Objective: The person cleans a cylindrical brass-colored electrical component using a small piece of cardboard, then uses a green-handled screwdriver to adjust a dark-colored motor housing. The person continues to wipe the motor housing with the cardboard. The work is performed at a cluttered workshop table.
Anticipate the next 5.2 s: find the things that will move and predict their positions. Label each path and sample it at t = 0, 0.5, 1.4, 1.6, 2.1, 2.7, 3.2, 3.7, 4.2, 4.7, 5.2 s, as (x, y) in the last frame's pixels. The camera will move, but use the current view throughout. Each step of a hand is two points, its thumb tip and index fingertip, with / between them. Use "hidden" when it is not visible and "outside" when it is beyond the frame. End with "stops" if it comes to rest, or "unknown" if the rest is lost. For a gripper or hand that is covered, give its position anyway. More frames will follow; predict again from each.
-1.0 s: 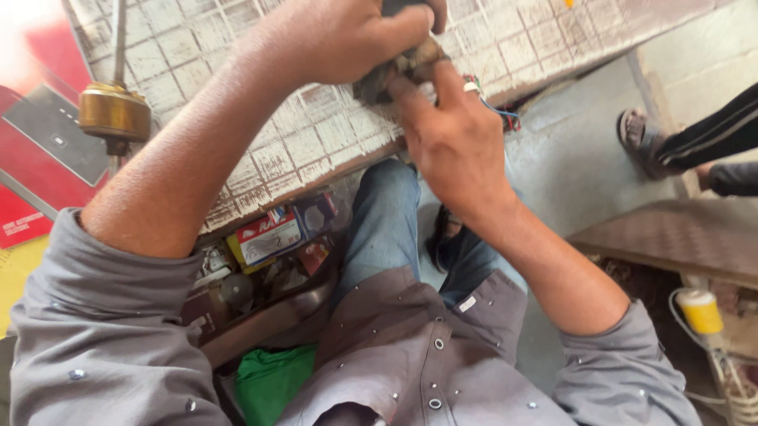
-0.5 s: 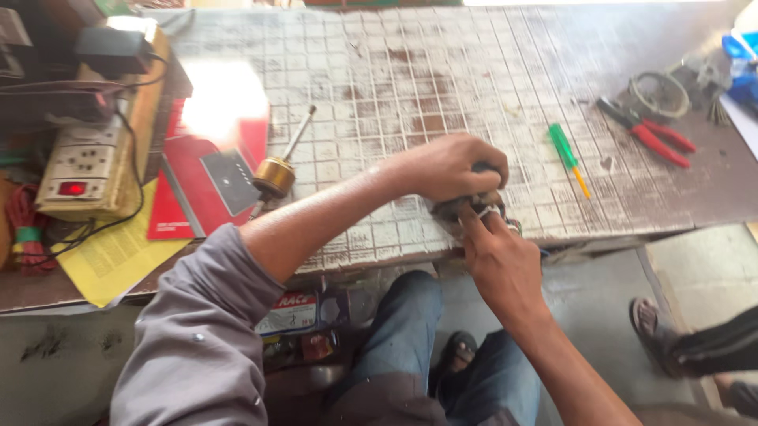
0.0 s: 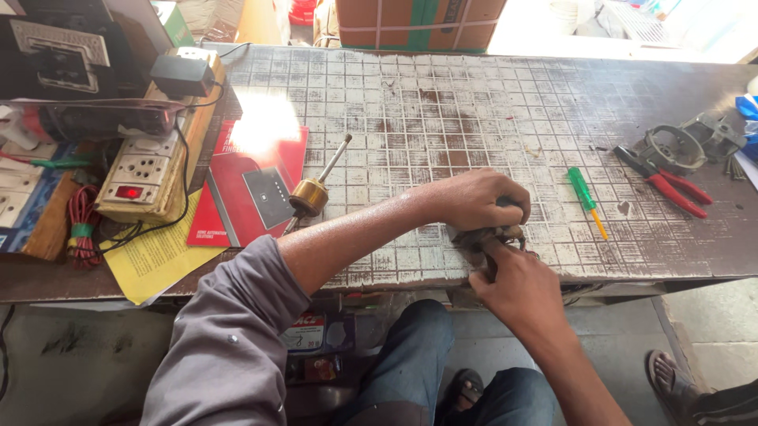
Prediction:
right hand: (481, 270)/(488, 253) (481, 261)/(486, 258) (488, 269)/(485, 259) (487, 269)/(486, 263) (486, 271)/(485, 272) (481, 250)/(478, 249) (476, 248)/(471, 256) (482, 254)/(475, 257) (499, 251)/(492, 252) (495, 248)/(487, 251) (479, 261)/(466, 247)

